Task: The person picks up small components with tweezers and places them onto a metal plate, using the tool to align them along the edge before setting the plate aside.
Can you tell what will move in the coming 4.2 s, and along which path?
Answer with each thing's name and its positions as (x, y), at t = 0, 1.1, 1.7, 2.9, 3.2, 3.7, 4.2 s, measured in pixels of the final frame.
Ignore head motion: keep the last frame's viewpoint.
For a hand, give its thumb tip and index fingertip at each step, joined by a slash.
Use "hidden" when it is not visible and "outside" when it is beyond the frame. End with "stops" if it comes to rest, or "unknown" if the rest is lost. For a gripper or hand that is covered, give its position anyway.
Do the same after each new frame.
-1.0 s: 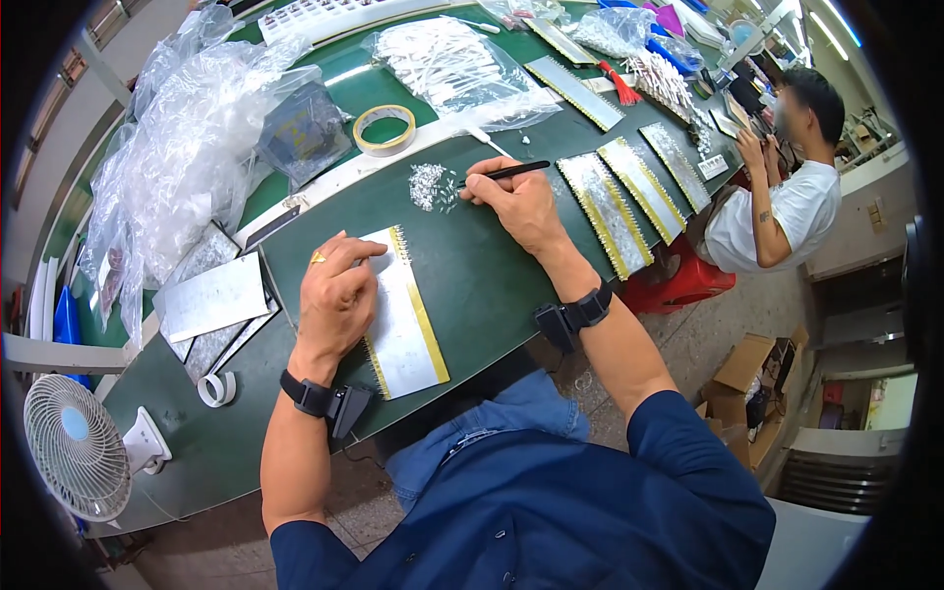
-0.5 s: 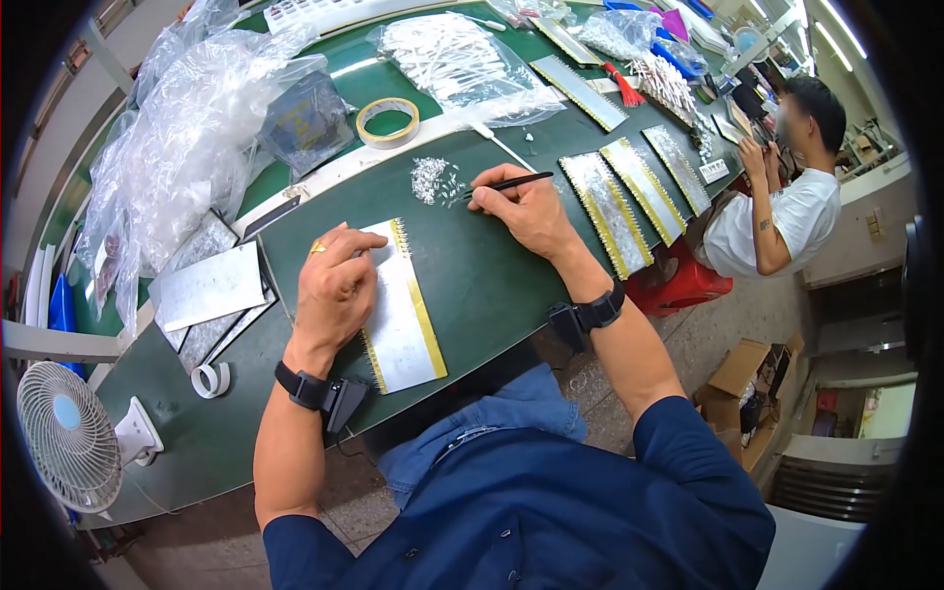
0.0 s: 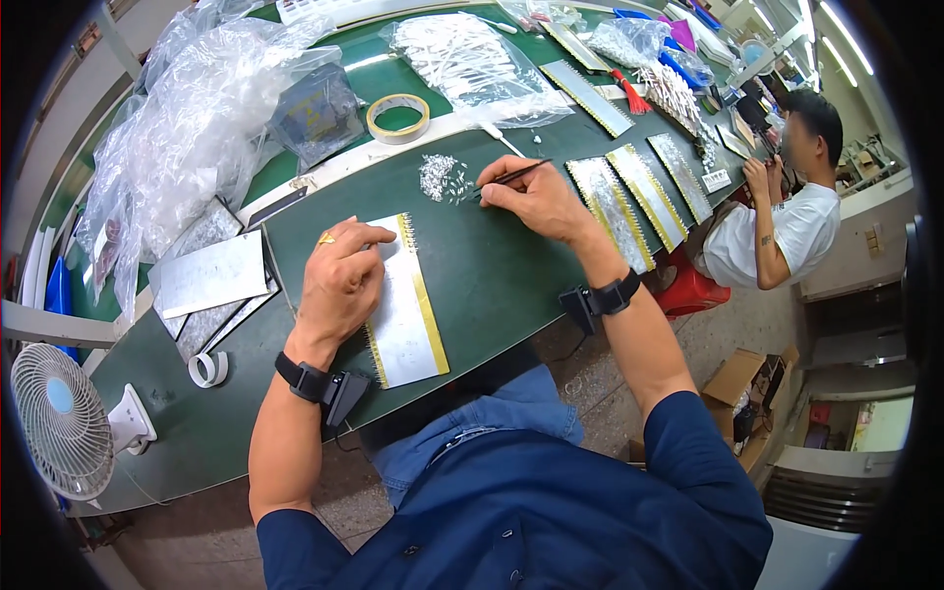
black tweezers: (506, 178) (497, 164) (473, 292) (459, 301) (458, 301) (520, 208) (502, 180)
left hand: (375, 258)/(375, 264) (378, 261)/(372, 270) (382, 257)/(380, 269) (397, 269)/(394, 280) (399, 273)/(393, 286) (398, 273)/(390, 290) (395, 266)/(392, 278)
right hand: (485, 189)/(482, 186) (477, 184)/(476, 186) (452, 285)/(438, 268) (447, 291)/(426, 275) (445, 292)/(426, 277) (488, 201)/(484, 196) (475, 200)/(472, 193)

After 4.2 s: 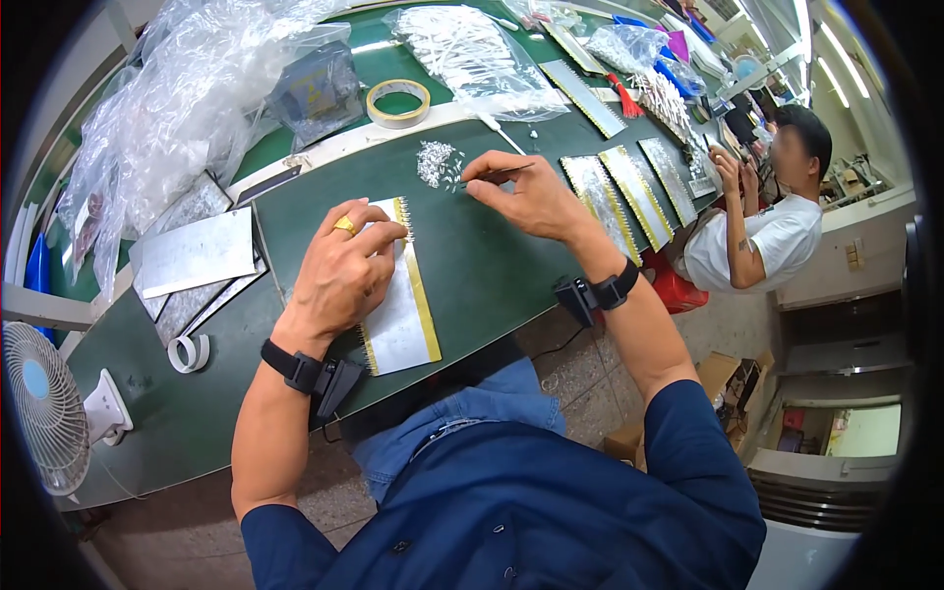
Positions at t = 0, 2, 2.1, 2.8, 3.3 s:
black tweezers: (499, 171) (498, 252) (492, 263) (455, 292) (454, 292)
small white component: hidden (446, 214) (438, 221) (410, 245) (410, 247)
right hand: (471, 189)/(467, 182) (467, 233)/(463, 217) (463, 246)/(456, 229) (440, 285)/(423, 263) (439, 283)/(422, 263)

